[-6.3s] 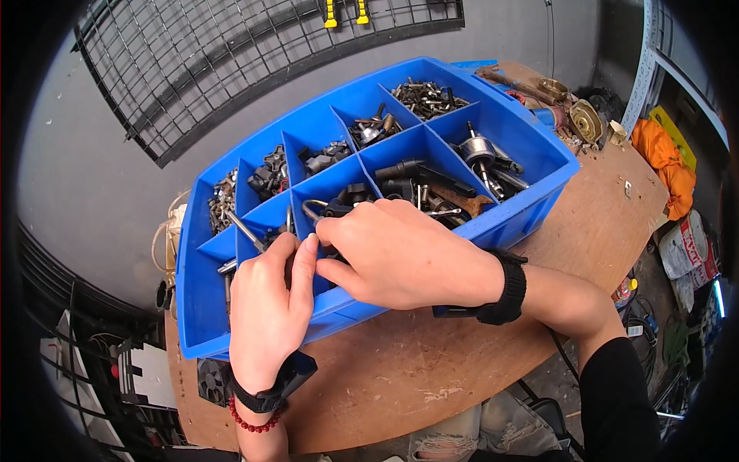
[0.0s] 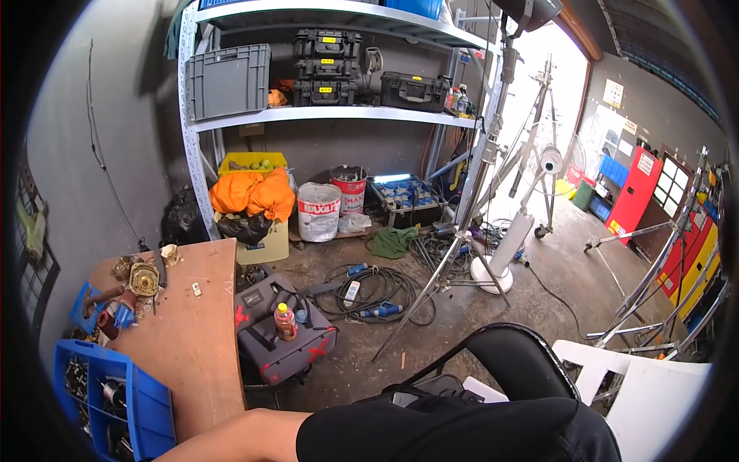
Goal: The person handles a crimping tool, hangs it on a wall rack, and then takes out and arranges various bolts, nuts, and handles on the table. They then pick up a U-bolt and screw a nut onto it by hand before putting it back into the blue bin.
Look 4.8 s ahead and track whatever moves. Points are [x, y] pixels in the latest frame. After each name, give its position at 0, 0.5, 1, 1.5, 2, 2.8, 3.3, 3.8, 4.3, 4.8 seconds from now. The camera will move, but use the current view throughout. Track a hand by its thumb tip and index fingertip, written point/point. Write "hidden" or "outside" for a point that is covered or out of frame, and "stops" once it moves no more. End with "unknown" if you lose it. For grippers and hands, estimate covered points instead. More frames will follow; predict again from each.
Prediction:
large black L-shaped clamp handle: hidden hidden hidden hidden hidden [113, 432] [113, 432] [112, 435] [146, 443] [198, 460]

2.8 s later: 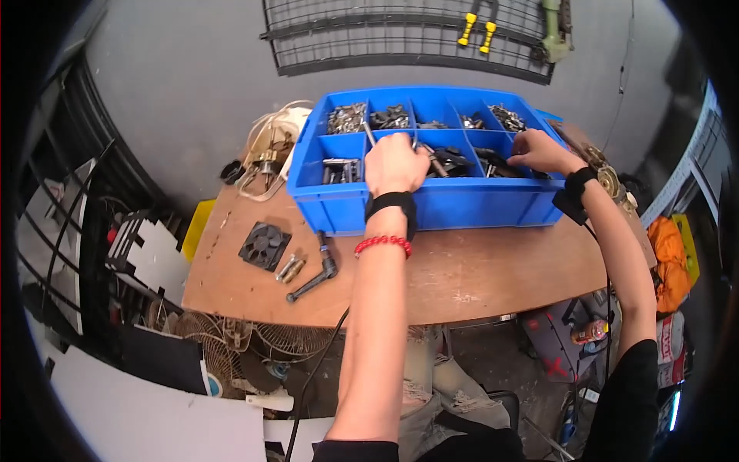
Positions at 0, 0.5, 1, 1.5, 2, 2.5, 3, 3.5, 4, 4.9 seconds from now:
large black L-shaped clamp handle: [490, 156] [490, 156] [492, 155] [543, 198] [514, 248] [514, 251] [514, 251] [514, 251] [514, 251] [519, 253]
smaller dark gray clamp handle with threaded stud: hidden [451, 156] [451, 156] [451, 156] [451, 156] [451, 156] [445, 154] [477, 139] [463, 256] [474, 264]
left hand: [420, 147]/[407, 152] [420, 147]/[409, 155] [422, 145]/[411, 156] [418, 149]/[407, 157] [414, 151]/[401, 147] [415, 151]/[405, 150] [417, 150]/[407, 150] [415, 150]/[407, 152] [419, 147]/[408, 148] [446, 149]/[443, 169]
right hand: [512, 160]/[518, 155] [508, 172]/[515, 159] [503, 165]/[511, 159] [560, 226]/[572, 238] [525, 265]/[541, 269] [467, 161]/[478, 155] [452, 166]/[467, 162] [497, 169]/[506, 167] [471, 278]/[486, 272] [521, 265]/[532, 262]

